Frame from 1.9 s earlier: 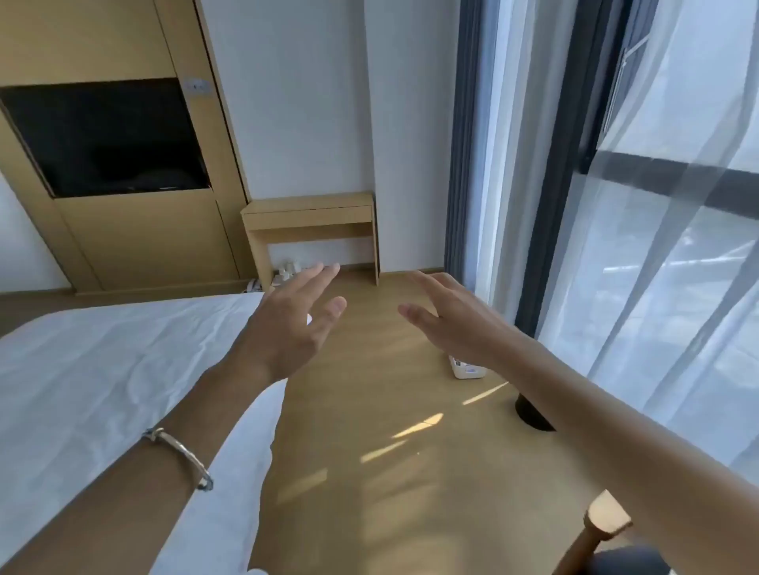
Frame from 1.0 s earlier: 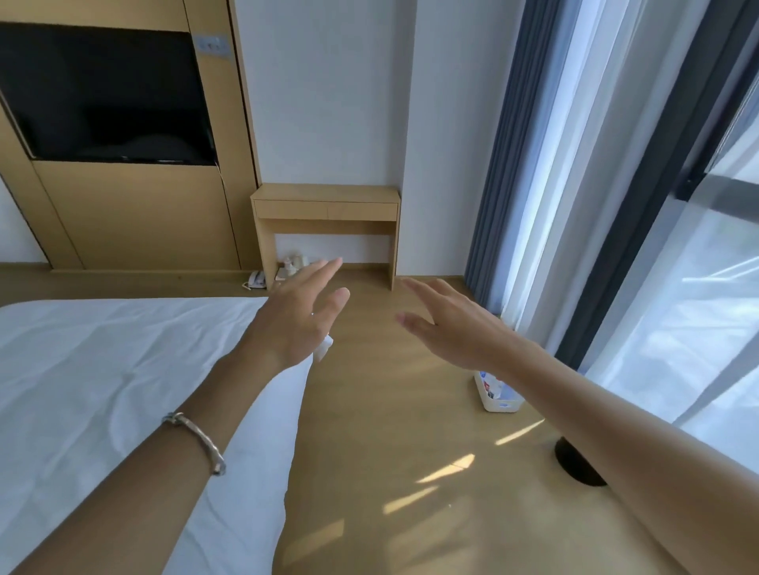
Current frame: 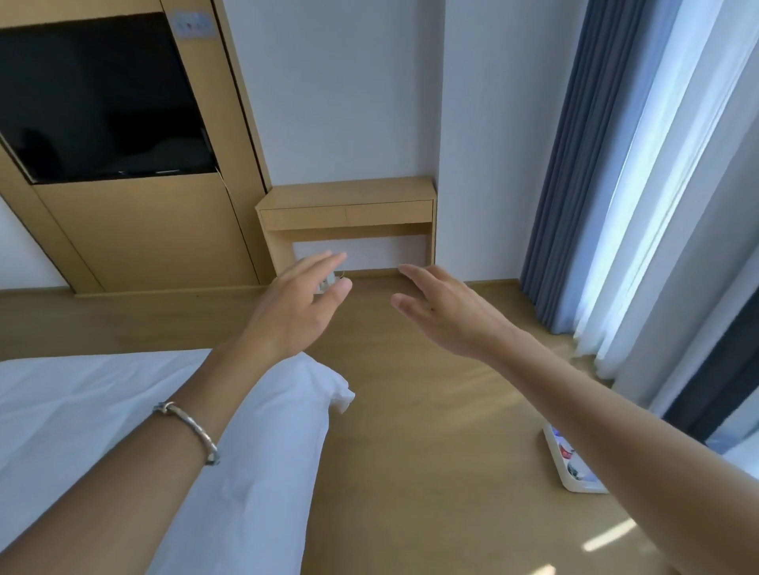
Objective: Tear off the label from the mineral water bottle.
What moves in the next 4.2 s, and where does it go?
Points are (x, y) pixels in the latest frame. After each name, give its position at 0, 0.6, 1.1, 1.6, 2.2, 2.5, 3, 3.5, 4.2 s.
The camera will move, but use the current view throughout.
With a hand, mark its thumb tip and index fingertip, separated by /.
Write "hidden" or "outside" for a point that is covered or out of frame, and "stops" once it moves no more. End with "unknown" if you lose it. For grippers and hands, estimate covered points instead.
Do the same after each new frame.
red-capped clear water bottle: hidden (579, 462) (579, 462) (579, 462) (579, 462) (579, 462) (579, 462) (577, 461) (620, 439)
red and white bottle label: hidden hidden hidden hidden hidden (573, 458) (573, 458) (570, 462) (607, 437)
left hand: (344, 274)/(346, 246) (486, 206)/(493, 194) (597, 226)/(605, 220) (651, 270)/(664, 271) (604, 372)/(615, 373) (592, 404)/(601, 405) (581, 406)/(589, 406) (597, 428)/(608, 432) (592, 437)/(612, 427)
right hand: (392, 289)/(399, 257) (505, 228)/(519, 218) (602, 241)/(616, 241) (662, 295)/(678, 303) (614, 396)/(625, 405) (598, 421)/(609, 427) (592, 418)/(599, 423) (580, 450)/(585, 451) (637, 419)/(643, 427)

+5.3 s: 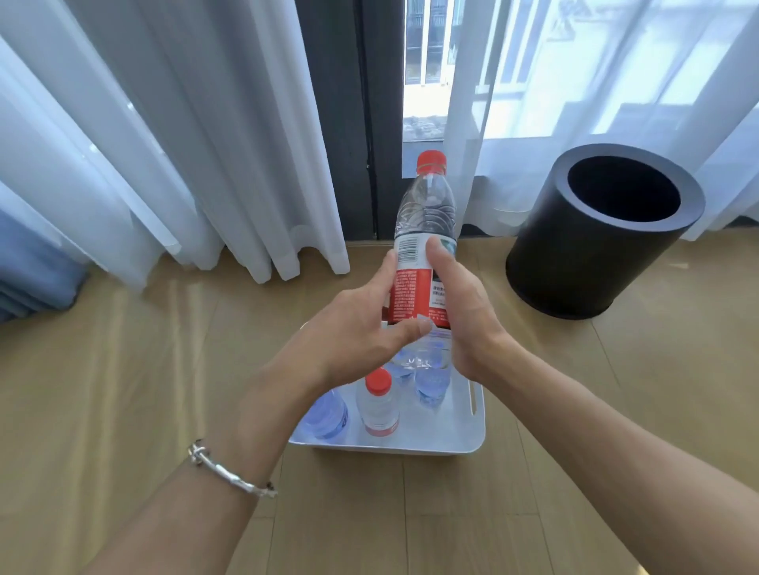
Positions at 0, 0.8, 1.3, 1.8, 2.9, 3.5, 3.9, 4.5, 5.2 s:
red-capped clear water bottle: (425, 255) (453, 256) (448, 257) (438, 254) (419, 260) (437, 250) (427, 263) (376, 284) (387, 308)
red and white bottle label: (422, 282) (450, 275) (444, 276) (435, 276) (420, 288) (407, 272) (404, 288) (385, 327) (386, 354)
left hand: (434, 320)/(399, 236) (454, 280)/(431, 284) (430, 293)/(409, 313) (428, 304)/(414, 310) (427, 275)/(397, 284) (333, 243)/(331, 243) (321, 213)/(333, 197) (396, 228)/(385, 237) (392, 246)/(421, 248)
right hand: (426, 241)/(404, 255) (459, 238)/(439, 253) (453, 237)/(435, 255) (439, 237)/(425, 254) (416, 253)/(407, 263) (459, 235)/(421, 257) (429, 253)/(407, 268) (362, 313)/(370, 262) (413, 338)/(402, 325)

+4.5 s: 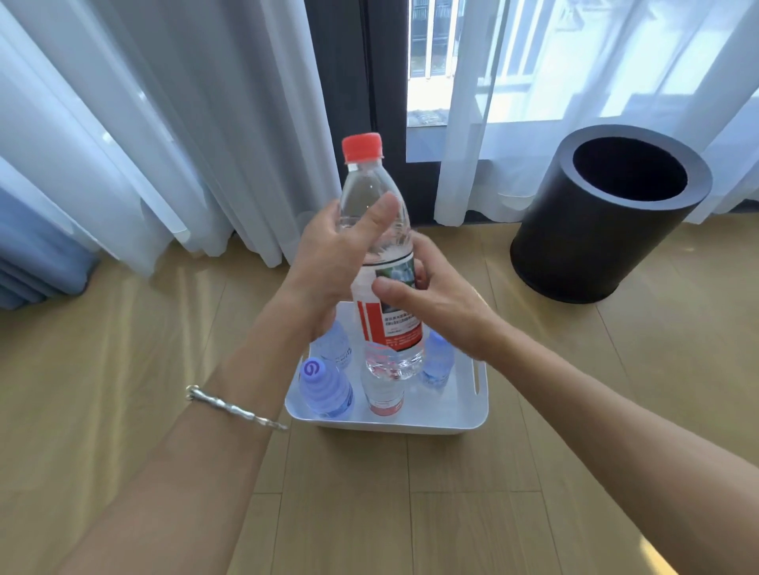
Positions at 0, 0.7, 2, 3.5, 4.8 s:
red-capped clear water bottle: (381, 258) (398, 282) (393, 230) (446, 380) (433, 384)
red-capped clear water bottle: (384, 394) (384, 394) (384, 394) (384, 394) (394, 311)
red and white bottle label: (389, 302) (395, 328) (508, 302) (475, 353) (464, 395)
red and white bottle label: (385, 405) (385, 405) (385, 405) hidden (390, 337)
left hand: (400, 196)/(389, 210) (396, 213)/(425, 217) (418, 196)/(381, 189) (453, 376)/(439, 356) (422, 321)/(403, 242)
right hand: (366, 282)/(375, 234) (416, 303)/(406, 298) (531, 302)/(531, 312) (474, 321)/(456, 318) (415, 195)/(411, 201)

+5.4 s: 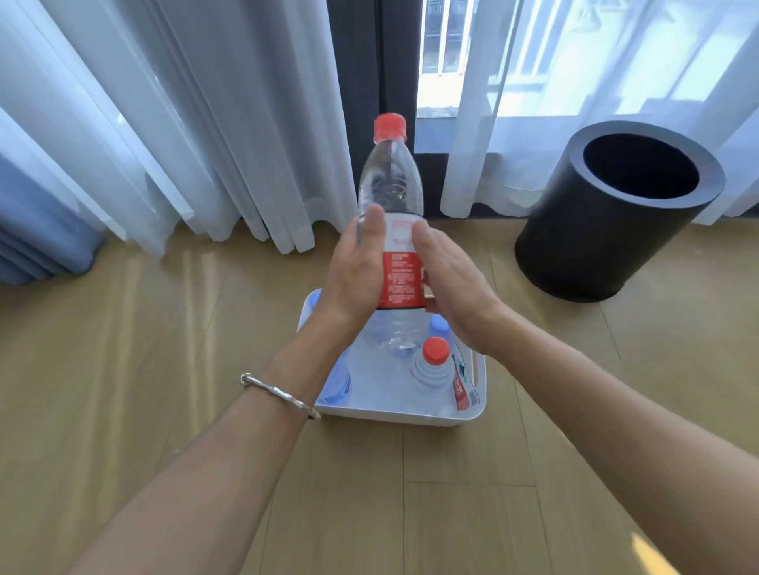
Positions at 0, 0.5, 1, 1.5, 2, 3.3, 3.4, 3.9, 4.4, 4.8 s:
red-capped clear water bottle: (395, 237) (429, 246) (406, 256) (430, 262) (440, 260) (428, 252) (427, 255) (423, 256) (430, 245) (427, 251)
red and white bottle label: (400, 263) (428, 255) (408, 275) (426, 280) (434, 282) (425, 288) (424, 290) (421, 290) (424, 281) (424, 285)
left hand: (375, 202)/(399, 226) (378, 189)/(378, 195) (437, 241)/(420, 225) (419, 224)/(407, 202) (425, 225)/(407, 199) (437, 228)/(391, 190) (431, 228)/(389, 191) (432, 229)/(390, 186) (426, 213)/(404, 236) (415, 217)/(405, 238)
right hand: (414, 216)/(387, 239) (426, 215)/(402, 241) (424, 209)/(389, 232) (459, 209)/(409, 230) (450, 206)/(411, 228) (448, 205)/(419, 220) (445, 210)/(421, 220) (445, 203)/(413, 216) (443, 187)/(418, 215) (438, 193)/(419, 222)

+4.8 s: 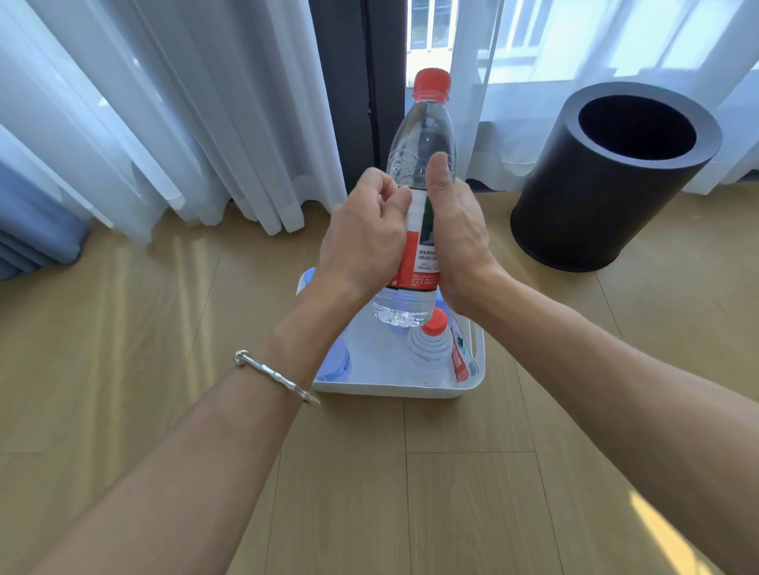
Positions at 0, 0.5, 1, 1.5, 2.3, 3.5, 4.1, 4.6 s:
red-capped clear water bottle: (417, 202) (419, 205) (427, 216) (431, 207) (444, 202) (399, 223) (375, 229) (355, 232)
red and white bottle label: (416, 241) (414, 243) (421, 241) (425, 240) (443, 229) (402, 259) (375, 267) (357, 266)
left hand: (405, 179)/(396, 202) (417, 182)/(403, 203) (397, 194)/(391, 214) (427, 210)/(413, 223) (377, 202)/(379, 197) (409, 167)/(393, 198) (386, 166)/(403, 197) (343, 159)/(374, 198)
right hand: (429, 152)/(410, 186) (429, 160)/(413, 191) (453, 164)/(408, 200) (454, 160)/(422, 191) (488, 159)/(433, 181) (423, 174)/(383, 195) (395, 233)/(371, 218) (387, 236)/(394, 242)

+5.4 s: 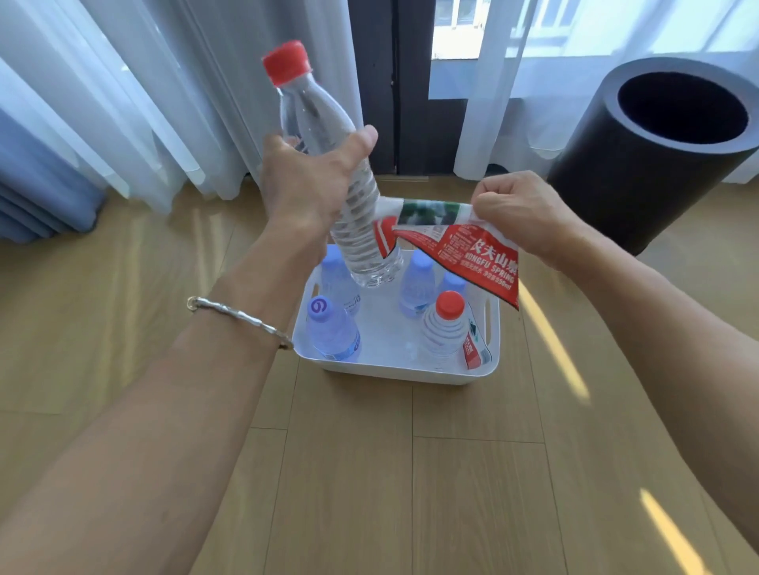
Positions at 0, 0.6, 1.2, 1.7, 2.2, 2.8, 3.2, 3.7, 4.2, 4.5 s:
red-capped clear water bottle: (338, 172) (373, 194) (400, 251) (402, 263) (399, 302) (376, 329) stops
red and white bottle label: (457, 243) (481, 253) (459, 258) (475, 266) (478, 291) (477, 327) stops
purple-tinted water bottle with blue label: (330, 328) (330, 328) (330, 328) (330, 328) (330, 328) (330, 328) (321, 341) (277, 240) (351, 151) (389, 72)
left hand: (374, 118)/(314, 129) (416, 174)/(366, 166) (449, 246)/(411, 239) (443, 268)/(406, 252) (431, 317)/(399, 295) (386, 315)/(394, 281) (333, 322)/(337, 296) (334, 194)/(324, 178) (388, 16)/(373, 79) (392, 93)/(432, 145)
right hand: (467, 193)/(475, 222) (520, 227)/(521, 230) (474, 282)/(466, 270) (480, 318)/(474, 310) (487, 271)/(474, 276) (407, 267)/(387, 268) (412, 275)/(393, 277) (384, 238)/(375, 211) (362, 218)/(385, 184) (434, 120)/(371, 144)

